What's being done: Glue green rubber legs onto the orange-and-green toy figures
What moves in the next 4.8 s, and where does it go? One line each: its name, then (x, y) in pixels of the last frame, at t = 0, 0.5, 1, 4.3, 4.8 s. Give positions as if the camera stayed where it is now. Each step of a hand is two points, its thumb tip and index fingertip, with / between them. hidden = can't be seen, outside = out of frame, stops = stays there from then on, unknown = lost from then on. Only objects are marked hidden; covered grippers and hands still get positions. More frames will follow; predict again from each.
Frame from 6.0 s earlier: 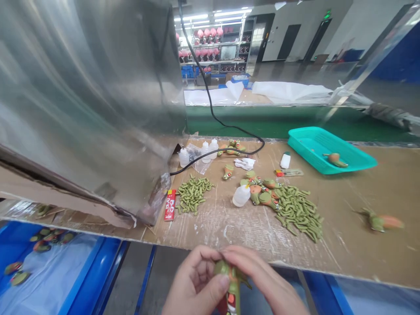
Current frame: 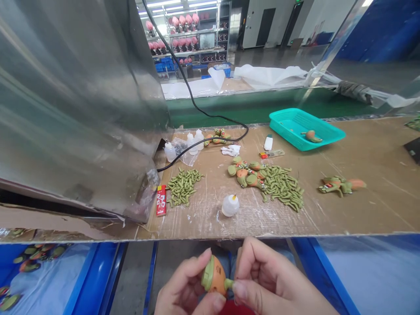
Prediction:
translucent glue bottle with yellow nozzle: (230, 206) (230, 206) (230, 206) hidden (234, 196)
orange-and-green toy figure: hidden hidden (202, 260) (197, 268) (197, 268)
green rubber leg: (229, 284) (226, 277) (217, 257) (210, 252) (210, 264)
right hand: (229, 283)/(245, 285) (224, 277)/(240, 280) (226, 254)/(236, 240) unknown

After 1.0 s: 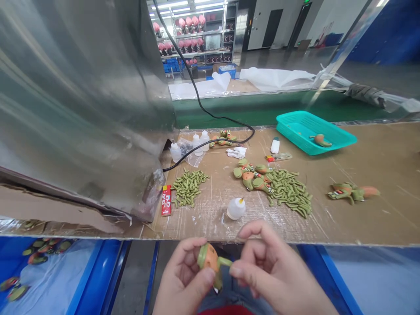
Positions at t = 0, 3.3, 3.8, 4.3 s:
translucent glue bottle with yellow nozzle: (236, 208) hidden (241, 199) (241, 199)
orange-and-green toy figure: (209, 263) (205, 272) (204, 271) (196, 282)
green rubber leg: (225, 262) (217, 256) (218, 268) (209, 289)
left hand: (211, 270)/(204, 242) (197, 263)/(197, 244) (195, 258)/(204, 247) (188, 265)/(202, 260)

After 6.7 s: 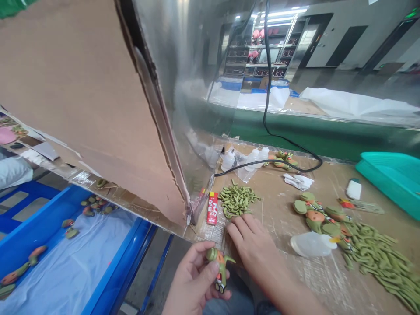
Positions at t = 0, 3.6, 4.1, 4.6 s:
translucent glue bottle with yellow nozzle: (313, 244) (219, 241) (222, 245) (223, 244)
left hand: (222, 259)/(215, 246) (220, 246)/(218, 224) (223, 249)/(221, 227) (227, 249)/(225, 227)
right hand: (235, 234)/(228, 235) (248, 222)/(246, 219) (282, 237)/(279, 241) (277, 239)/(271, 235)

